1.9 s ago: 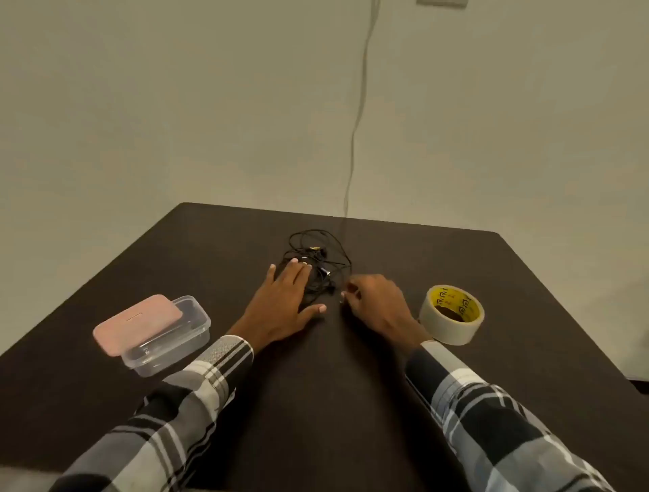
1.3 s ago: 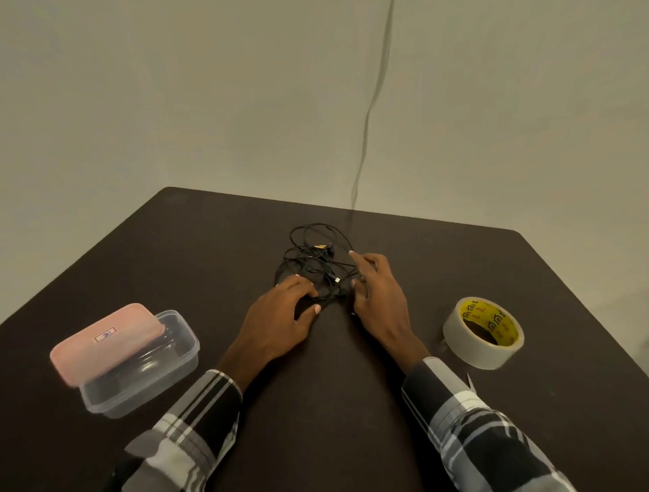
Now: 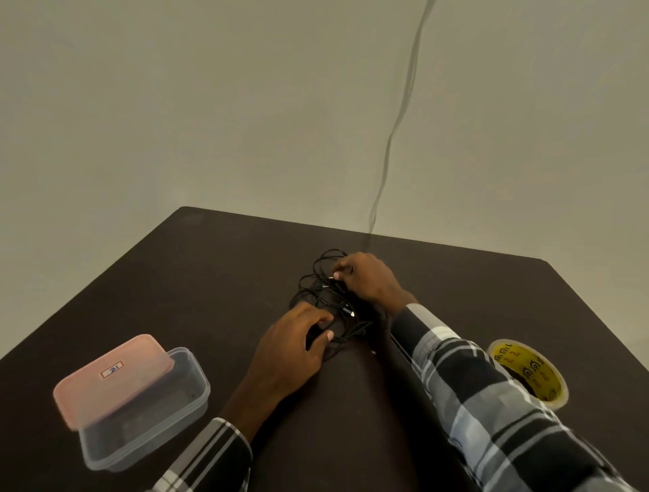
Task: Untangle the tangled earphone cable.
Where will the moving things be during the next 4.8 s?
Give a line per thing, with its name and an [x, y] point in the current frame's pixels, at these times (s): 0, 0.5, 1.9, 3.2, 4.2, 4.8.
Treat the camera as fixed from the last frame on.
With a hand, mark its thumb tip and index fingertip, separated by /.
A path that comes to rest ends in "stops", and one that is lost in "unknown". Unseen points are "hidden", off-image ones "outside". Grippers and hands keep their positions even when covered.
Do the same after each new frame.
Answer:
black earphones with gold accents: [335, 282] [354, 283] [380, 262] [405, 278] [401, 252] [419, 223]
black earphones with silver accents: [340, 314] [346, 319] [353, 344] [363, 346] [376, 346] [368, 344]
left hand: [332, 329]/[333, 313] [327, 324]/[328, 308] [335, 250]/[360, 244] [393, 279]/[394, 270] [461, 179]/[464, 184] [398, 232]/[385, 239]
right hand: [336, 274]/[331, 273] [352, 259]/[348, 259] [467, 217]/[459, 218] [458, 216]/[441, 224] [473, 181]/[415, 215] [480, 207]/[467, 198]

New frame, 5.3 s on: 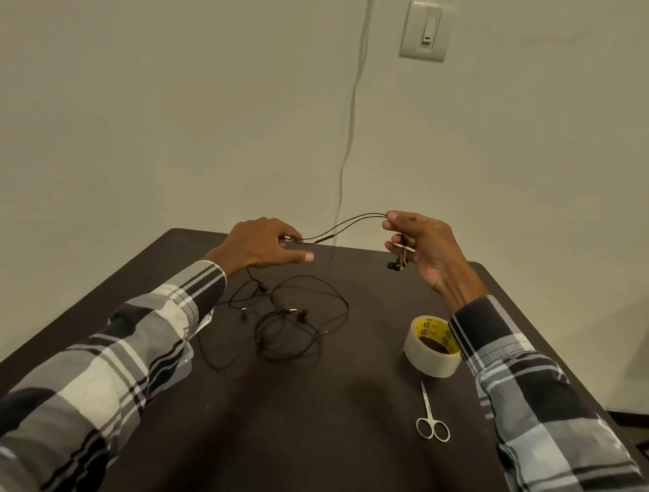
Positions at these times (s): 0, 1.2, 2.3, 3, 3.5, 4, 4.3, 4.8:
black earphones with gold accents: [340, 228] [350, 236] [347, 258] [346, 181] [342, 229] [339, 266] [352, 221] [358, 210]
black earphones with silver accents: [284, 320] [287, 325] [296, 308] [303, 295] [292, 288] [302, 286] [304, 278] [292, 291]
left hand: [314, 253]/[301, 242] [325, 226]/[319, 241] [306, 237]/[306, 242] [321, 225]/[321, 226] [302, 225]/[303, 227] [320, 228]/[319, 230] [312, 236]/[312, 232] [300, 260]/[295, 263]
right hand: [389, 217]/[386, 219] [390, 241]/[381, 249] [390, 229]/[384, 230] [358, 170]/[351, 181] [375, 212]/[371, 216] [322, 222]/[322, 226] [359, 178]/[351, 187] [385, 165]/[376, 171]

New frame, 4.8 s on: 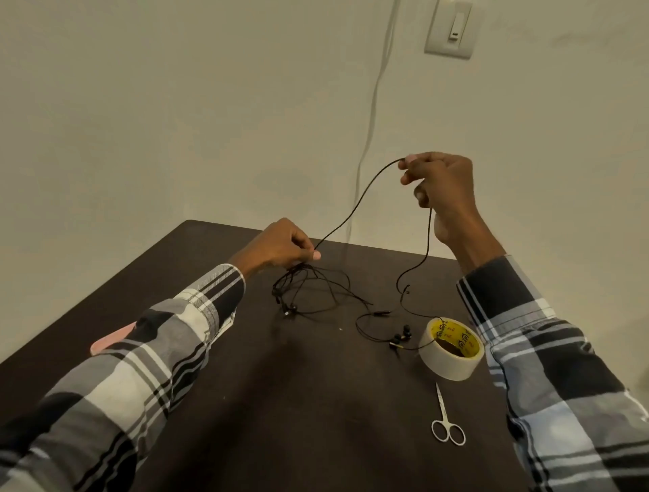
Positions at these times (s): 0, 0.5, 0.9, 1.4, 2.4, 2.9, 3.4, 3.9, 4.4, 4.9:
black earphones with gold accents: [380, 208] [377, 260] [367, 264] [368, 274] [382, 280] [370, 278] [367, 278] [376, 282] [382, 295] [382, 296]
black earphones with silver accents: [309, 287] [324, 277] [325, 276] [325, 277] [321, 280] [326, 282] [325, 279] [330, 274] [332, 272] [321, 266]
left hand: [318, 256]/[313, 259] [341, 231]/[335, 231] [345, 238]/[340, 236] [333, 246]/[334, 233] [320, 238]/[322, 230] [335, 248]/[338, 237] [337, 237]/[346, 241] [338, 239]/[338, 238] [323, 234]/[339, 233] [291, 242]/[300, 249]
right hand: [410, 164]/[401, 169] [378, 194]/[361, 186] [348, 214]/[348, 223] [344, 235]/[348, 239] [353, 241]/[352, 227] [344, 240]/[347, 239] [355, 235]/[349, 234] [357, 235]/[356, 235] [379, 235]/[372, 236] [373, 221]/[382, 225]

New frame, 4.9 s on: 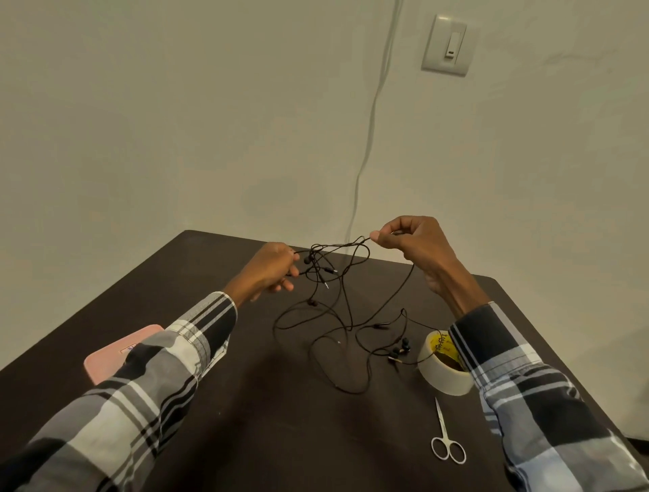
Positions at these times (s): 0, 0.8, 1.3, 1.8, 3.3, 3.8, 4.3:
black earphones with gold accents: [380, 309] [380, 298] [384, 311] [388, 305] [389, 316] stops
black earphones with silver accents: [319, 279] [310, 293] [334, 316] [329, 304] [336, 306] [330, 303] [335, 310]
left hand: [289, 254]/[298, 261] [285, 254]/[287, 287] [346, 283]/[342, 269] [339, 255]/[341, 260] [348, 254]/[344, 258] [340, 263]/[341, 261] [348, 251]/[347, 259]
right hand: [371, 234]/[380, 239] [397, 227]/[396, 225] [370, 236]/[368, 230] [385, 250]/[380, 241] [345, 251]/[355, 255] [351, 233]/[360, 247] [346, 266]/[350, 256]

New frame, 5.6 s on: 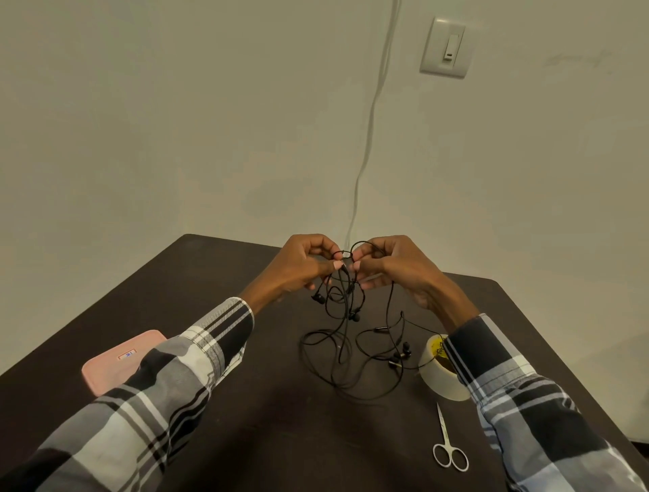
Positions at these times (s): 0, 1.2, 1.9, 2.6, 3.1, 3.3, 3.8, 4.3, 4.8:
black earphones with gold accents: [388, 317] [403, 321] [402, 304] [407, 304] [404, 308] [405, 309] [410, 311] [417, 307] [405, 277]
black earphones with silver accents: [337, 304] [327, 317] [314, 329] [317, 331] [317, 338] [316, 338] [324, 343] stops
left hand: [341, 263]/[339, 259] [342, 265]/[343, 265] [338, 281]/[348, 269] [346, 268]/[349, 272] [343, 269]/[344, 267] [332, 264]/[332, 272] [300, 298]/[288, 292] [354, 238]/[361, 244] [285, 246]/[293, 250]
right hand: [355, 268]/[353, 261] [355, 266]/[355, 265] [372, 234]/[372, 243] [386, 220]/[385, 239] [378, 233]/[378, 243] [378, 235]/[378, 245] [381, 231]/[382, 242] [374, 233]/[380, 245] [411, 203]/[424, 219]

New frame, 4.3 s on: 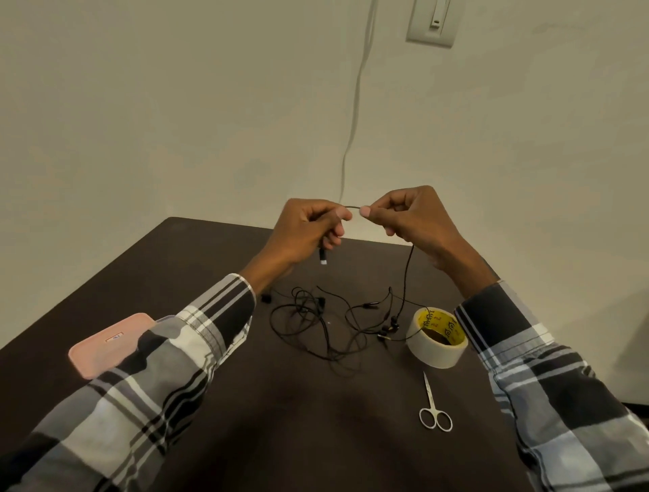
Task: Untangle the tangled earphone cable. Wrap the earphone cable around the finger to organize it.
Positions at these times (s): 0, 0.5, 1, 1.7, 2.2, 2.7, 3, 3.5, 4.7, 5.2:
black earphones with gold accents: [405, 279] [393, 250] [372, 280] [352, 186] [354, 200] [335, 193] [345, 185] [360, 197] [352, 201] [377, 234]
left hand: [342, 212]/[349, 218] [272, 222]/[280, 226] [332, 208]/[338, 207] [277, 202]/[282, 205] [351, 202]/[353, 199] [264, 190]/[270, 193] [286, 205]/[290, 199] [345, 192]/[349, 194] [316, 193]/[320, 198] [362, 221]/[364, 220]
right hand: [361, 206]/[368, 218] [398, 172]/[412, 190] [340, 197]/[357, 211] [397, 165]/[407, 187] [352, 182]/[361, 201] [393, 197]/[402, 217] [380, 192]/[390, 211] [370, 203]/[379, 222] [373, 212]/[377, 226] [362, 217]/[365, 231]

